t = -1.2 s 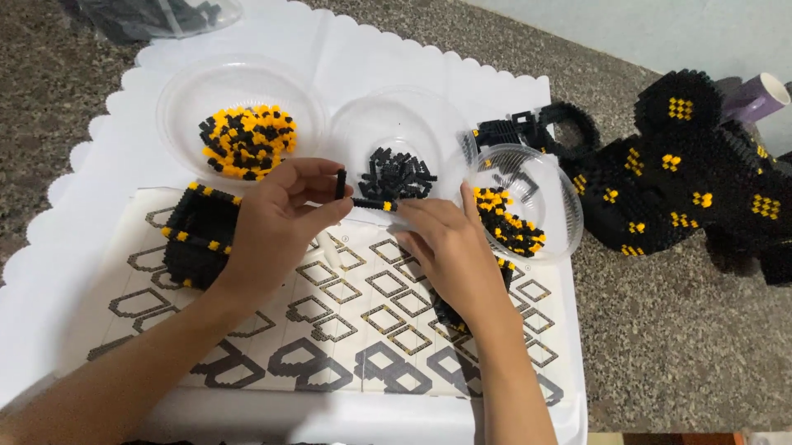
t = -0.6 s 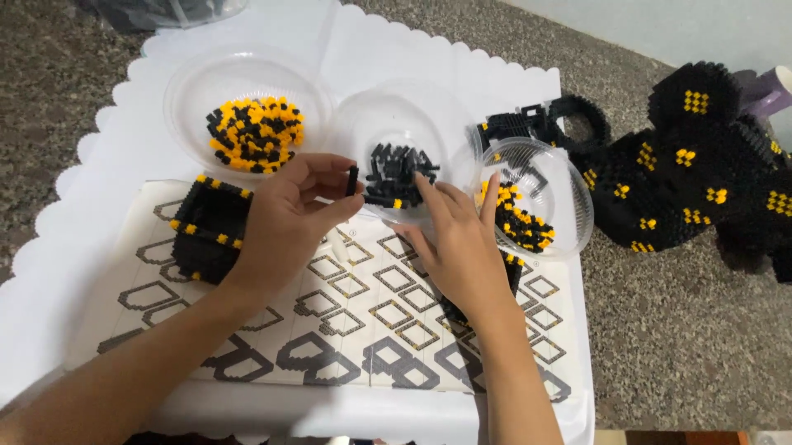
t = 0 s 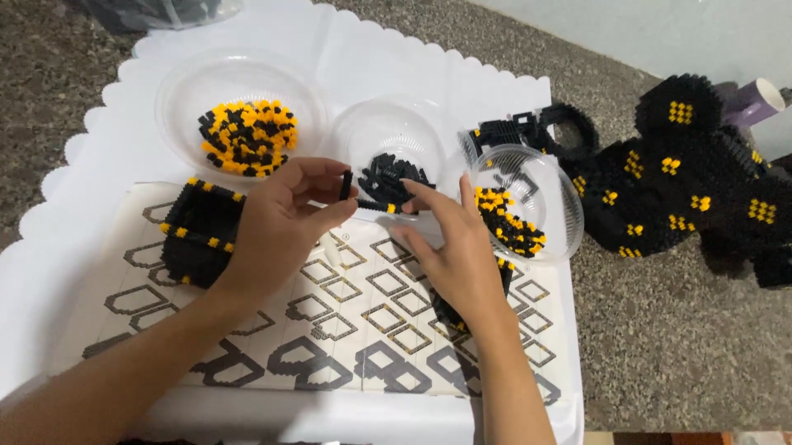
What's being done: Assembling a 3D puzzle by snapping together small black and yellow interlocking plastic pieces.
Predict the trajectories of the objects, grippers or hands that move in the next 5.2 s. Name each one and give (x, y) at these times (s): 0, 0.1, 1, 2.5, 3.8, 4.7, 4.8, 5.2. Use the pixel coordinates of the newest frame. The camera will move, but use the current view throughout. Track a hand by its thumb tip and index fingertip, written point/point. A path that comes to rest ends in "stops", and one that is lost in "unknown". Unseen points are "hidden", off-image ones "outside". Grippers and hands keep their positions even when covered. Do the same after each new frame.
black and yellow brick strip: (360, 201) (360, 202) (364, 206) (349, 242) (346, 244) stops
small black brick: hidden hidden (416, 201) (404, 223) (391, 228) stops
left hand: (356, 206)/(347, 169) (355, 206)/(346, 171) (360, 210)/(351, 176) (369, 231)/(377, 219) (369, 232)/(381, 219) (368, 236)/(382, 224) stops
right hand: (401, 233)/(405, 185) (405, 226)/(407, 183) (422, 212)/(413, 189) (411, 232)/(409, 209) (403, 238)/(401, 218) stops

